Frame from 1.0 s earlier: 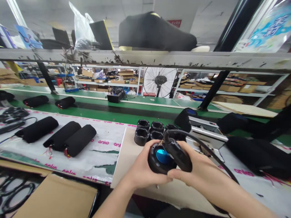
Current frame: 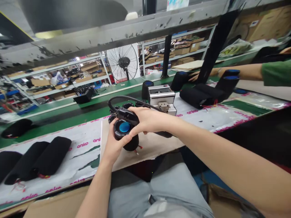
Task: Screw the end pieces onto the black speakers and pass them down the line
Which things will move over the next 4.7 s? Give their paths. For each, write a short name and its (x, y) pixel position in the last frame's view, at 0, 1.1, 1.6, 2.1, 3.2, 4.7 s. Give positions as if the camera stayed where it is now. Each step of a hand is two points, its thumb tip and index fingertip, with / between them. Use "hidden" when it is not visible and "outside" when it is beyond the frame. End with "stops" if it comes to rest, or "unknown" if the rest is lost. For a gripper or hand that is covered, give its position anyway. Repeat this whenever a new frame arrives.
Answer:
left hand: (132, 133)/(120, 118) (134, 141)/(122, 120) (135, 138)/(123, 125) (154, 120)/(141, 112) (158, 126)/(148, 111) (158, 125)/(146, 111)

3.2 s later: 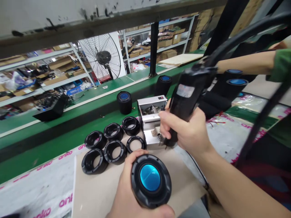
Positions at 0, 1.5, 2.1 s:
left hand: (168, 207)/(143, 153) (170, 214)/(141, 153) outside/(145, 155)
right hand: (155, 112)/(167, 115) (165, 93)/(182, 96) unknown

